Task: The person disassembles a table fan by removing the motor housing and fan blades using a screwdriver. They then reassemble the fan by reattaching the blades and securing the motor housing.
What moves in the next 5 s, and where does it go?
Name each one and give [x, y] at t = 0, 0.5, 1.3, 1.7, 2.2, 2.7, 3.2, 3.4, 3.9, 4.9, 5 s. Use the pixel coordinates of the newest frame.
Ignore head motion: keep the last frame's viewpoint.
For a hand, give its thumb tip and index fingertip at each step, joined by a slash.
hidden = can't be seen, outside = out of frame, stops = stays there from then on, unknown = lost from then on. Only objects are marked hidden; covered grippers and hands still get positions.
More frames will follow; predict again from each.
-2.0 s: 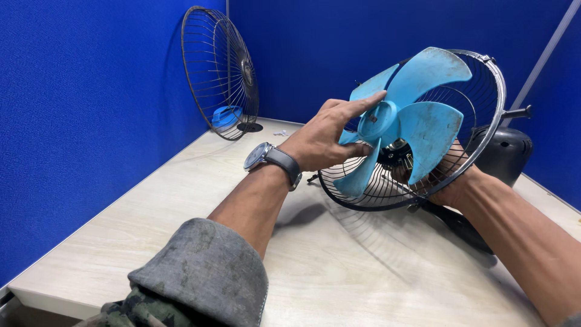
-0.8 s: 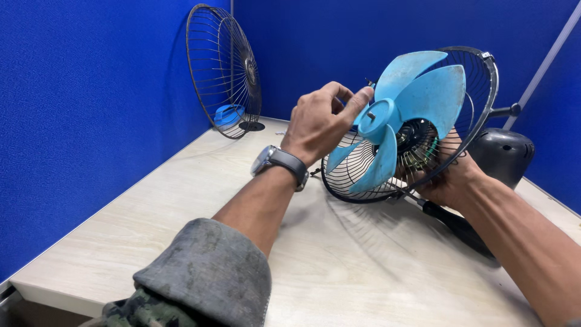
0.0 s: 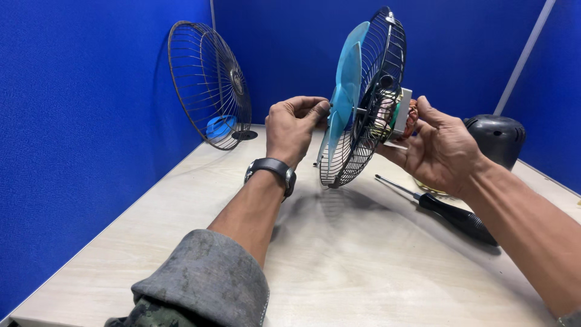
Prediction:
light blue fan blade: [343, 98] [345, 106] [348, 104] [360, 113] [350, 106] [342, 103] [343, 104] [346, 106] [346, 107] [347, 113] [351, 118]
black wire fan guard with motor: [374, 107] [357, 106] [363, 114] [373, 124] [361, 116] [353, 116] [354, 115] [355, 116] [355, 118] [364, 122] [366, 125]
left hand: [327, 104]/[325, 100] [335, 107]/[330, 109] [328, 112]/[325, 115] [338, 120]/[335, 123] [329, 113]/[327, 125] [320, 116]/[318, 104] [334, 129]/[326, 88] [339, 121]/[328, 92] [344, 139]/[331, 99] [354, 146]/[320, 77] [339, 153]/[307, 81]
right hand: [424, 96]/[397, 112] [409, 89]/[374, 100] [411, 120]/[377, 126] [406, 129]/[382, 153] [402, 122]/[392, 147] [395, 126]/[376, 147] [396, 127]/[383, 147] [401, 127]/[386, 153] [396, 135]/[388, 158] [400, 135]/[389, 156] [399, 132]/[395, 156]

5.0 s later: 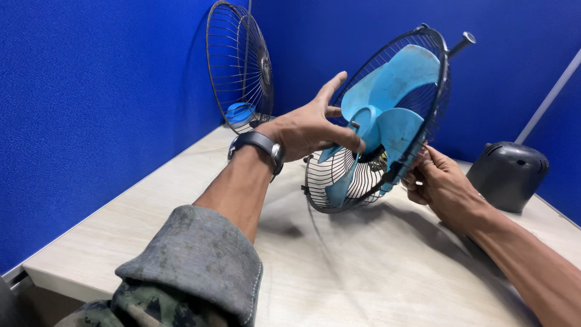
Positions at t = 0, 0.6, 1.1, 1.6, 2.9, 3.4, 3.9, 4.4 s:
left hand: [363, 152]/[336, 78] [373, 171]/[355, 74] [380, 156]/[365, 99] [367, 137]/[356, 100] [353, 157]/[377, 100] [373, 130]/[362, 112] [380, 104]/[347, 137] [356, 157]/[381, 97]
right hand: [419, 142]/[411, 165] [419, 142]/[408, 164] [423, 147]/[410, 168] [417, 143]/[407, 166] [418, 151]/[405, 167] [425, 151]/[412, 165] [421, 156]/[404, 158] [422, 155]/[408, 168]

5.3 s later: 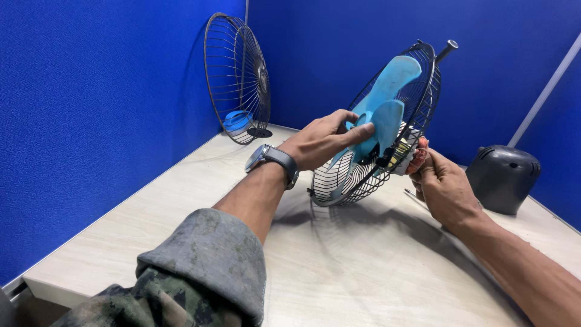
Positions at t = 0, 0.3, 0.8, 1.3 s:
left hand: [370, 129]/[356, 121] [368, 111]/[343, 148] [352, 154]/[357, 97] [362, 157]/[357, 110]

